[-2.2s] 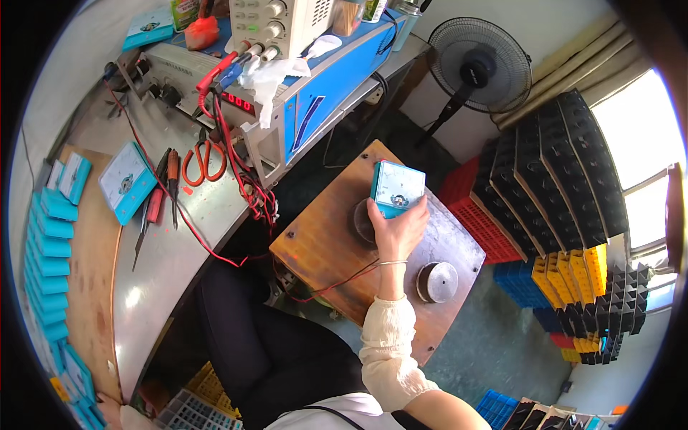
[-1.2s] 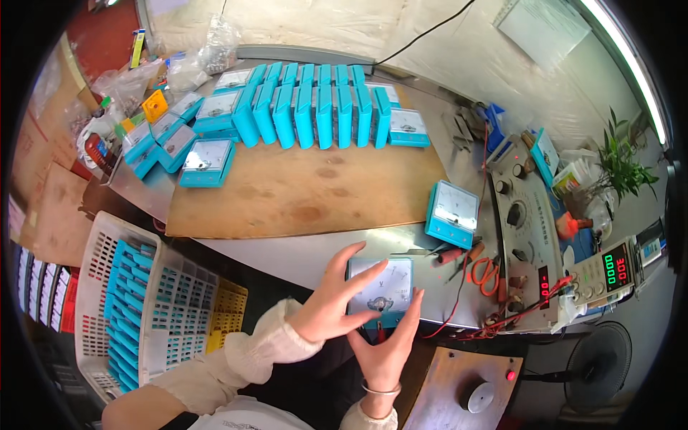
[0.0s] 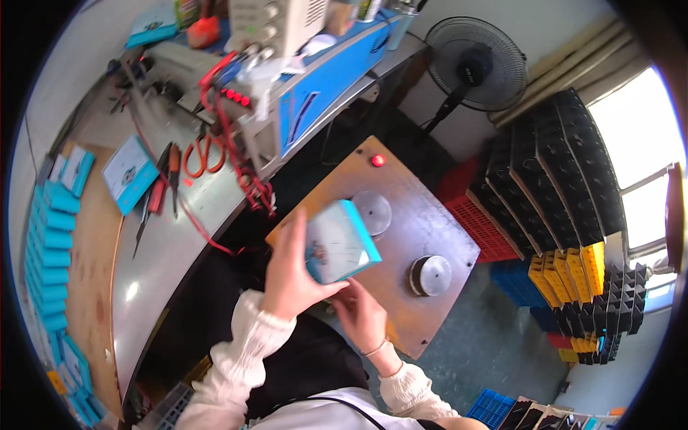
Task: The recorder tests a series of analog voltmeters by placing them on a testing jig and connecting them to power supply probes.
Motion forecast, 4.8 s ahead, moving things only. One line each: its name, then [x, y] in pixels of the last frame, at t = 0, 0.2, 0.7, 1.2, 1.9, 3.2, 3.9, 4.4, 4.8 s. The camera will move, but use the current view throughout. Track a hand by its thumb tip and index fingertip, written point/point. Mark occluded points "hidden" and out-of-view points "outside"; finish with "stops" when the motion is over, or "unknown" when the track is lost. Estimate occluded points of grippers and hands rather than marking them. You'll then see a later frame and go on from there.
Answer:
turquoise analog voltmeter: [340, 242] [389, 222] [389, 221] [390, 219] [337, 236] [147, 312] [150, 311] [143, 314] [139, 308]
red alligator clip lead: hidden hidden hidden hidden hidden [200, 330] [207, 340] [246, 347] [236, 341]
black alligator clip lead: hidden hidden hidden hidden hidden hidden [204, 347] [232, 345] [222, 340]
left hand: [313, 289]/[242, 237] [369, 257]/[379, 190] [366, 245]/[395, 197] [364, 242]/[393, 194] [311, 286]/[281, 226] [174, 342]/[121, 321] [176, 338]/[119, 317] [168, 336]/[117, 315] [163, 327]/[109, 308]
right hand: [296, 323]/[304, 287] [366, 285]/[375, 271] [352, 293]/[355, 287] [352, 293]/[355, 285] [323, 292]/[340, 262] [207, 346]/[199, 336] [213, 345]/[204, 332] [238, 354]/[234, 345] [227, 344]/[220, 333]

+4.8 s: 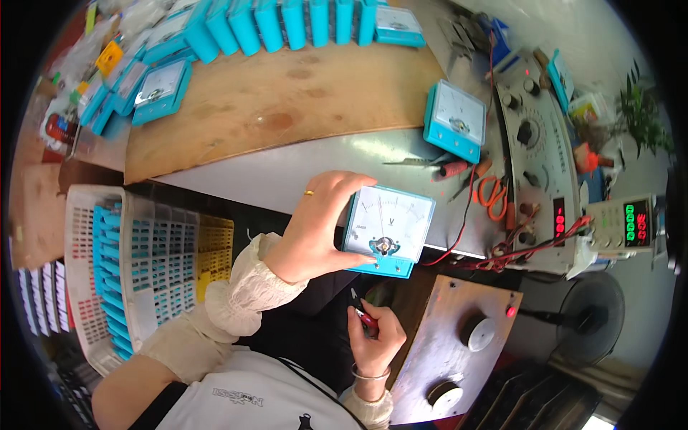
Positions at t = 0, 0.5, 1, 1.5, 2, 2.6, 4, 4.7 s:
turquoise analog voltmeter: [387, 230] [81, 246] [111, 215] hidden hidden hidden hidden hidden
turquoise analog voltmeter: [161, 91] [161, 91] [161, 91] [161, 91] [164, 103] [367, 225] [358, 232] [359, 232]
red alligator clip lead: [368, 320] [352, 326] [369, 312] [379, 317] [367, 332] [371, 306] [352, 291] [345, 292]
black alligator clip lead: [357, 303] hidden hidden hidden hidden [361, 287] [328, 287] [323, 287]
left hand: [363, 253]/[365, 178] [137, 283]/[106, 200] [99, 219]/[98, 208] [94, 194]/[85, 182] [180, 100]/[184, 51] [335, 253]/[332, 155] [341, 259]/[344, 170] [332, 262]/[342, 163]
right hand: [353, 308]/[367, 302] [328, 315]/[341, 310] [351, 299]/[362, 294] [364, 314]/[374, 309] [365, 315]/[375, 308] [361, 306]/[374, 307] [348, 287]/[370, 288] [344, 299]/[361, 293]

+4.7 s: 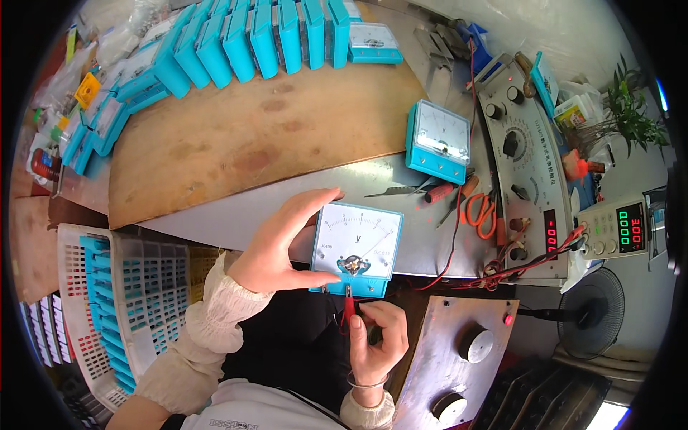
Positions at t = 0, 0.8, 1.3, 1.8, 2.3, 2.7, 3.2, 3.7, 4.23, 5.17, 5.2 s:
turquoise analog voltmeter: [356, 249] [470, 377] [465, 373] [471, 372] [470, 373] [486, 362] [502, 341] [417, 297] [392, 272] [348, 292] [346, 293]
red alligator clip lead: [348, 307] hidden hidden hidden hidden hidden hidden hidden [383, 324] [367, 344] [367, 345]
black alligator clip lead: [328, 303] hidden hidden hidden hidden hidden hidden hidden [369, 334] [342, 362] [341, 363]
left hand: [333, 280]/[337, 187] [360, 350]/[359, 350] [363, 357]/[399, 332] [322, 315]/[335, 286] [311, 317]/[330, 285] [303, 314]/[317, 277] [286, 330]/[284, 302] [397, 374]/[426, 326] [380, 312]/[373, 215] [334, 327]/[319, 245] [332, 327]/[316, 245]
right hand: [347, 313]/[363, 307] [423, 360]/[465, 367] [452, 377]/[467, 400] [459, 367]/[478, 391] [459, 368]/[477, 391] [473, 348]/[501, 363] [489, 297]/[510, 301] [420, 348]/[466, 347] [376, 332]/[429, 311] [354, 347]/[372, 335] [353, 346]/[371, 334]

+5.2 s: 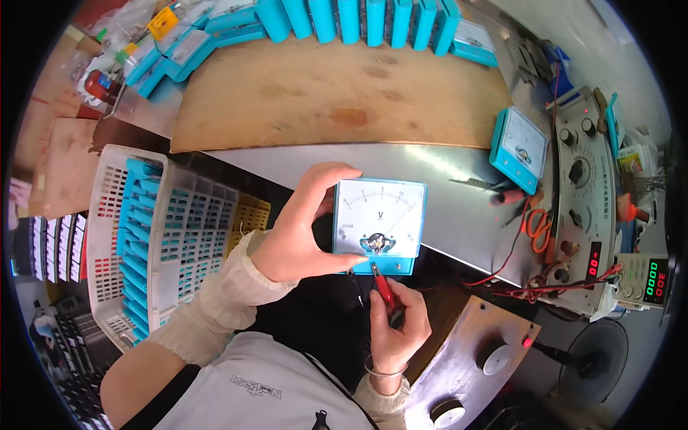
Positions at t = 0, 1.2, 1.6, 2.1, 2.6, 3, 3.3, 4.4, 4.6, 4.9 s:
turquoise analog voltmeter: [377, 226] [386, 228] [193, 191] [224, 198] [145, 190] [150, 174] hidden hidden hidden hidden
turquoise analog voltmeter: [232, 17] [232, 17] [232, 17] [232, 17] [232, 17] [232, 17] [232, 17] [405, 202] stops
red alligator clip lead: [384, 288] hidden [340, 255] [278, 255] [418, 280] [406, 300] [395, 287] [405, 286] [391, 273] [391, 275]
black alligator clip lead: [356, 287] [402, 298] [337, 276] [260, 245] hidden hidden hidden [397, 263] [384, 252] [378, 251]
left hand: [357, 254]/[361, 168] [335, 241]/[301, 173] [169, 192]/[133, 170] [230, 214]/[183, 178] [120, 185]/[120, 181] [157, 146]/[150, 133] [141, 91]/[130, 81] [378, 229]/[392, 138] [383, 228]/[395, 135] [383, 233]/[397, 143]
right hand: [371, 287]/[390, 277] [373, 298]/[400, 281] [330, 259]/[338, 256] [265, 253]/[267, 240] [385, 256]/[390, 263] [397, 279]/[401, 281] [398, 285]/[405, 285] [391, 286]/[405, 285] [379, 265]/[394, 264] [369, 259]/[387, 258]

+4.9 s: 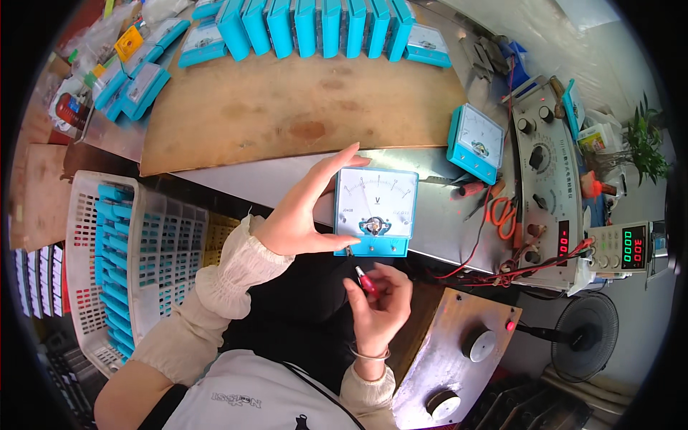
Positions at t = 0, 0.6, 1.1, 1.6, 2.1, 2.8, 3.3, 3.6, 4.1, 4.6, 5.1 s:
turquoise analog voltmeter: [375, 212] [374, 211] [373, 221] [373, 212] [481, 373] [493, 356] [425, 269] [427, 274] [427, 276] [435, 280] [293, 239]
red alligator clip lead: [367, 284] [376, 266] [363, 274] [366, 265] hidden hidden [420, 314] [415, 318] [414, 318] [413, 319] [375, 316]
black alligator clip lead: [351, 263] [353, 263] [342, 268] [344, 261] hidden hidden hidden [403, 312] [387, 308] [373, 304] [360, 301]
left hand: [354, 244]/[358, 151] [357, 244]/[362, 144] [347, 251]/[360, 147] [349, 225]/[362, 111] [391, 368]/[422, 325] [376, 300]/[390, 294] [404, 295]/[424, 242] [408, 297]/[420, 225] [412, 299]/[431, 225] [418, 293]/[442, 219] [351, 299]/[312, 248]
right hand: [342, 272]/[361, 268] [374, 273]/[385, 275] [357, 283]/[375, 278] [362, 259]/[397, 248] [401, 352]/[460, 359] [492, 320]/[510, 342] [386, 297]/[452, 275] [387, 315]/[453, 291] [395, 315]/[453, 295] [405, 316]/[420, 310] [355, 311]/[363, 307]

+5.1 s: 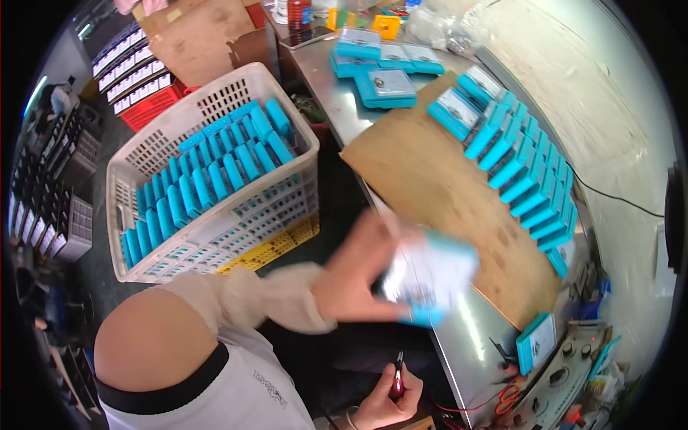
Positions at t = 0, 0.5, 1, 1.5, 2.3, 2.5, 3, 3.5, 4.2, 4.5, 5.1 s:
turquoise analog voltmeter: [428, 277] [244, 135] hidden hidden hidden hidden hidden hidden hidden hidden hidden
turquoise analog voltmeter: [455, 113] [455, 113] [455, 113] [437, 122] [458, 355] [459, 356] [458, 357] [455, 355] [452, 356] [455, 352] outside
red alligator clip lead: [397, 385] [425, 396] [406, 396] [388, 413] [416, 399] [419, 389] [426, 403] [429, 386] [427, 387] [442, 385] hidden
black alligator clip lead: [399, 364] hidden hidden hidden [424, 384] [426, 372] [436, 380] [438, 377] [437, 377] [442, 376] hidden
left hand: [417, 357]/[446, 297] [233, 97]/[226, 90] [285, 86]/[269, 63] [461, 136]/[483, 122] [443, 357]/[503, 309] [442, 360]/[497, 318] [437, 358]/[501, 326] [442, 359]/[501, 321] [442, 360]/[503, 320] [457, 356]/[519, 319] outside
right hand: [387, 368]/[395, 371] [423, 382]/[429, 386] [404, 393]/[409, 395] [386, 399]/[394, 401] [414, 387]/[426, 392] [416, 375]/[428, 378] [417, 396]/[429, 403] [425, 380]/[434, 391] [423, 390]/[434, 396] [446, 387]/[472, 404] outside

